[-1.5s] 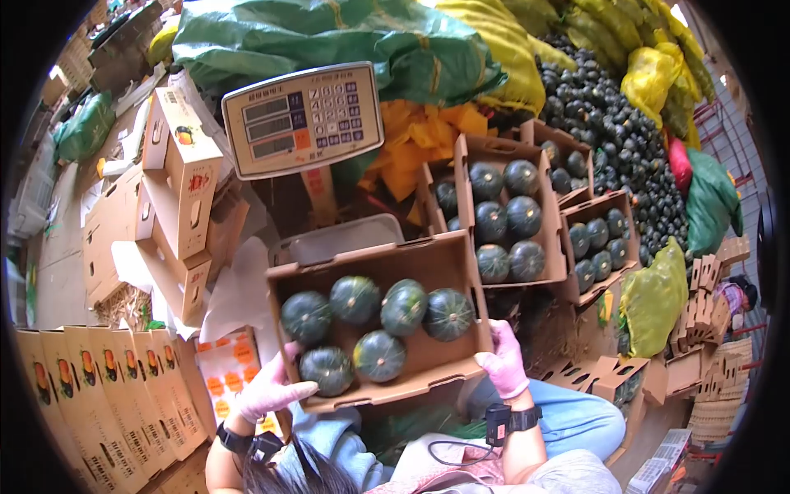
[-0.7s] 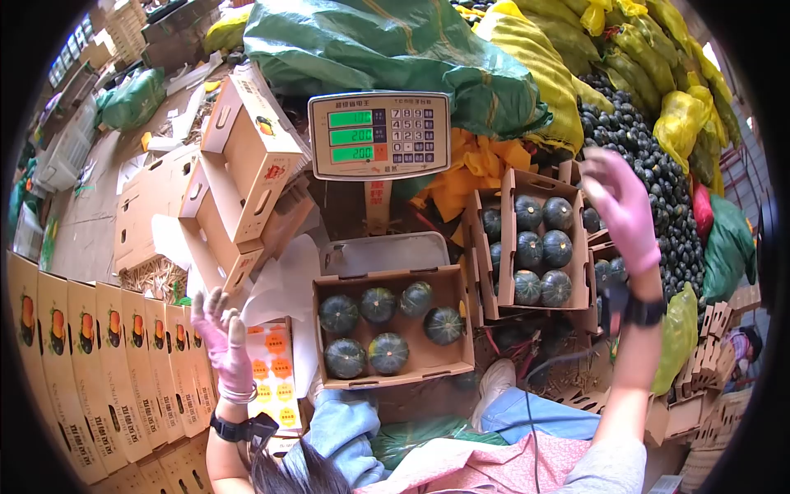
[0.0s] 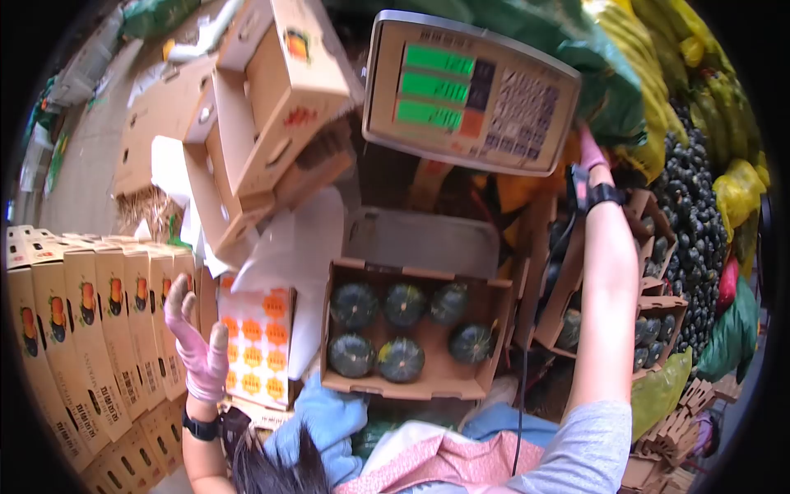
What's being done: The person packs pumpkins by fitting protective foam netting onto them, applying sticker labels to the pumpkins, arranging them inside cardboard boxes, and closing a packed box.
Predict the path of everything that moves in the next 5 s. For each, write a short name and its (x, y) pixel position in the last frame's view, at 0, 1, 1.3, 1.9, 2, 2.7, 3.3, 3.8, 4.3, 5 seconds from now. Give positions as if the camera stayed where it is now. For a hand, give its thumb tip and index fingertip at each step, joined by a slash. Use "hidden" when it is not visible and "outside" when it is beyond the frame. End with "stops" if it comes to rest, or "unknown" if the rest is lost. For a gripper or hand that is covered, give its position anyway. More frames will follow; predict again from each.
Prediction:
round striped green pumpkin: (470, 343) (470, 343) (470, 343) (470, 343) (470, 343) (470, 343) (470, 343) (470, 343) (470, 343) (467, 359)
bunch of yellow foam nets: hidden hidden hidden (637, 188) (654, 313) (466, 404) (492, 386) stops
left hand: (220, 328)/(176, 281) (240, 314)/(205, 279) (241, 315)/(208, 281) (239, 368)/(203, 331) (239, 392)/(205, 353) unknown
right hand: (567, 115)/(585, 139) (502, 158)/(525, 145) (535, 144)/(554, 130) (646, 209)/(660, 164) (655, 354)/(682, 316) (470, 426)/(480, 394) (558, 459)/(566, 422) unknown

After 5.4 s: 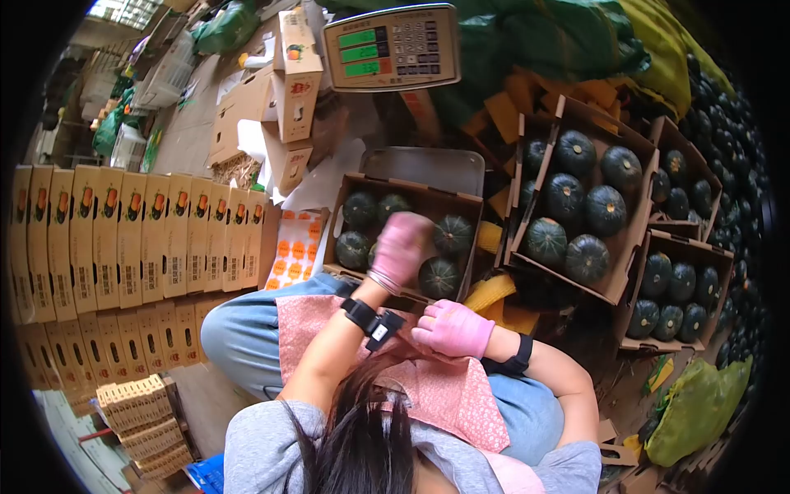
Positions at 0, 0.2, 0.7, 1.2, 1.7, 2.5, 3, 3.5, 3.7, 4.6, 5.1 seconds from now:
small dark green pumpkin: (393, 207) (391, 207) (407, 215) (589, 239) hidden hidden hidden hidden hidden hidden hidden
large green pumpkin with orange spot: hidden hidden hidden hidden hidden hidden (663, 110) (683, 104) (693, 103) (428, 224) (406, 209)
left hand: (421, 236)/(426, 222) (402, 222)/(398, 193) (420, 235)/(416, 201) (574, 249)/(575, 205) (449, 169)/(434, 143) (447, 198)/(430, 153) (446, 200)/(429, 151) (449, 195)/(437, 147) (451, 191)/(443, 144) (170, 369)/(159, 341) (289, 236)/(295, 225)
right hand: (427, 343)/(427, 337) (431, 348)/(432, 341) (489, 279)/(492, 269) (586, 262)/(603, 207) unknown

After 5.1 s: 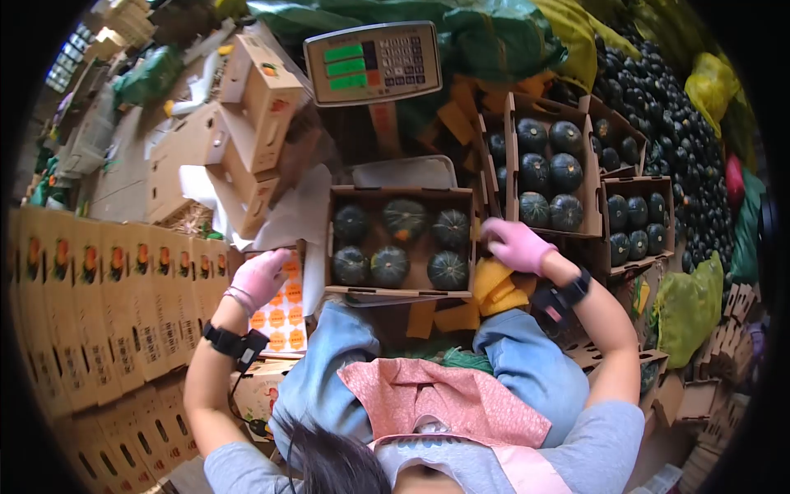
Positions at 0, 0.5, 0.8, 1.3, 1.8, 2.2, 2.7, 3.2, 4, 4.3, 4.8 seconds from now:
open cardboard box of pumpkins: (400, 242) (400, 246) (400, 245) (407, 216) stops
large green pumpkin with orange spot: (404, 219) (404, 219) (404, 219) (404, 219) (404, 219) (402, 193) (395, 187) (407, 200) stops
yellow foam net sleeve: hidden hidden hidden hidden hidden hidden (481, 246) (456, 228) (437, 226) (438, 245) (432, 245)
left hand: (282, 273)/(286, 260) (333, 267)/(313, 284) (333, 261)/(335, 303) (369, 256)/(340, 267) (410, 323)/(398, 315) (416, 218)/(414, 183) (382, 180)/(374, 161) (427, 231)/(412, 216) (427, 237)/(427, 228) (412, 240)/(426, 236) (418, 249)/(421, 232)
right hand: (491, 244)/(482, 233) (493, 284)/(493, 265) (507, 284)/(504, 278) (516, 288)/(520, 283) (509, 293)/(512, 284) (519, 285)/(527, 276) (488, 253)/(496, 245) (458, 237)/(469, 235) (450, 237)/(455, 215) (455, 248)/(444, 236) (420, 249)/(422, 217)

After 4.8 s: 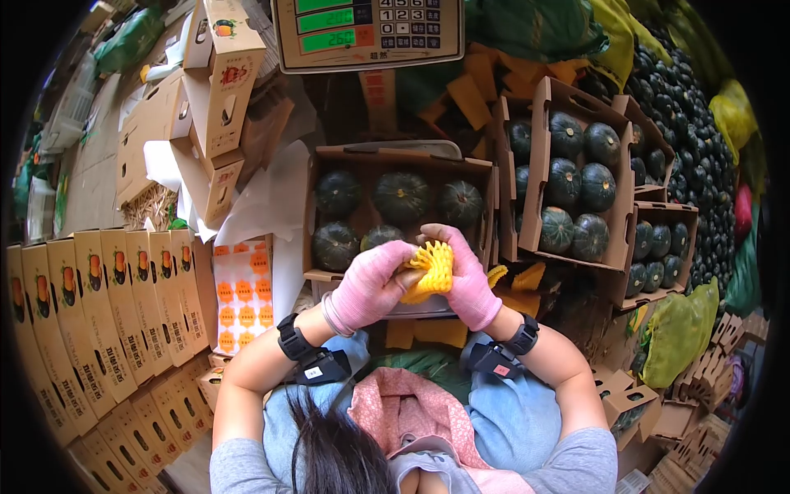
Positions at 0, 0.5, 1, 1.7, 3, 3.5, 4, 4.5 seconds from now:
green pumpkin with yellow patch: (383, 242) (383, 242) (383, 242) (383, 242) (397, 195) (395, 251) stops
yellow foam net sleeve: (430, 272) (422, 275) (406, 299) (387, 261) (396, 198) (393, 261) (393, 249) (393, 249)
yellow foam net sleeve: (441, 332) (441, 332) (441, 332) (441, 332) (441, 332) (441, 332) (441, 332) (439, 352)
left hand: (410, 275)/(417, 255) (404, 270)/(416, 257) (397, 313)/(405, 305) (379, 230)/(375, 226) (399, 206)/(388, 165) (383, 283)/(385, 204) (355, 254)/(379, 222) (416, 351)/(400, 325)
right hand: (413, 277)/(419, 232) (407, 274)/(408, 228) (423, 289)/(419, 278) (401, 244)/(394, 247) (427, 193)/(419, 169) (440, 250)/(433, 213) (469, 340)/(465, 330) (469, 343)/(470, 335)

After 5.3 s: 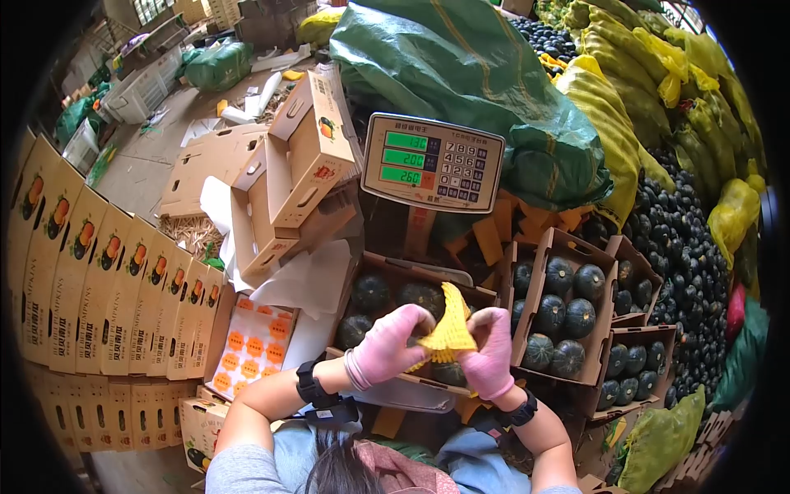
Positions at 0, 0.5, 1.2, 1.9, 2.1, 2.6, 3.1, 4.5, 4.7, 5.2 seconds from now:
large green pumpkin with orange spot: (420, 300) (420, 300) (420, 300) (414, 320) (412, 325) (408, 338) (407, 341) (414, 307) stops
yellow foam net sleeve: (449, 327) (439, 348) (418, 325) (414, 305) (405, 338) (409, 332) (405, 341) (415, 307) stops
left hand: (425, 338)/(432, 327) (431, 348)/(440, 338) (410, 315)/(413, 308) (414, 281)/(411, 275) (396, 309)/(395, 301) (389, 307)/(389, 305) (381, 312)/(381, 302) (396, 317)/(410, 277) (395, 321)/(409, 279) (397, 328)/(413, 290)
right hand: (452, 338)/(471, 321) (442, 350)/(439, 333) (458, 304)/(442, 306) (428, 295)/(431, 290) (423, 330)/(426, 318) (432, 310)/(433, 308) (435, 317)/(439, 309) (446, 323)/(446, 298) (442, 320)/(444, 296) (434, 325)/(457, 289)

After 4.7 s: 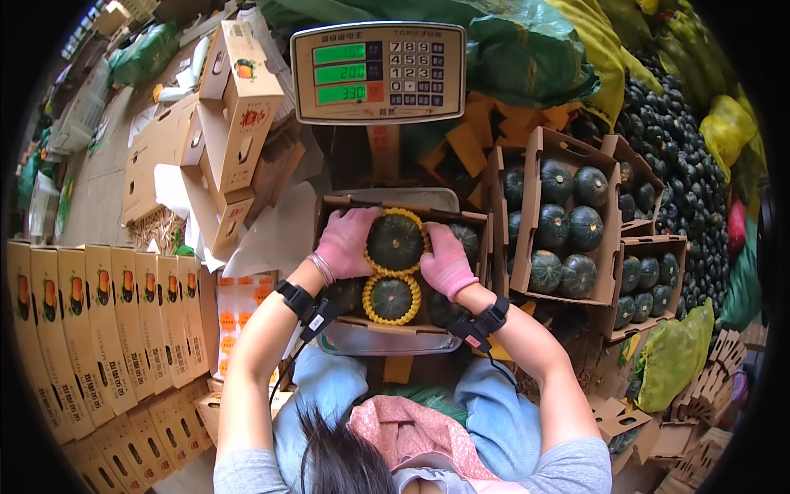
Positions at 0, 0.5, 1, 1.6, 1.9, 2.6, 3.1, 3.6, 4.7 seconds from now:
left hand: (377, 261)/(382, 211) (379, 271)/(387, 224) (456, 338)/(452, 329) (465, 382)/(470, 353) (460, 453)/(470, 422) (467, 488)/(467, 468) (479, 370)/(441, 371) (408, 300)/(391, 332) (405, 288)/(398, 316)
right hand: (430, 250)/(427, 222) (420, 260)/(439, 213) (414, 325)/(400, 288) (384, 325)/(385, 272) (372, 383)/(358, 327) (353, 421)/(342, 361) (409, 349)/(412, 291) (380, 353)/(373, 333) (386, 331)/(380, 319)

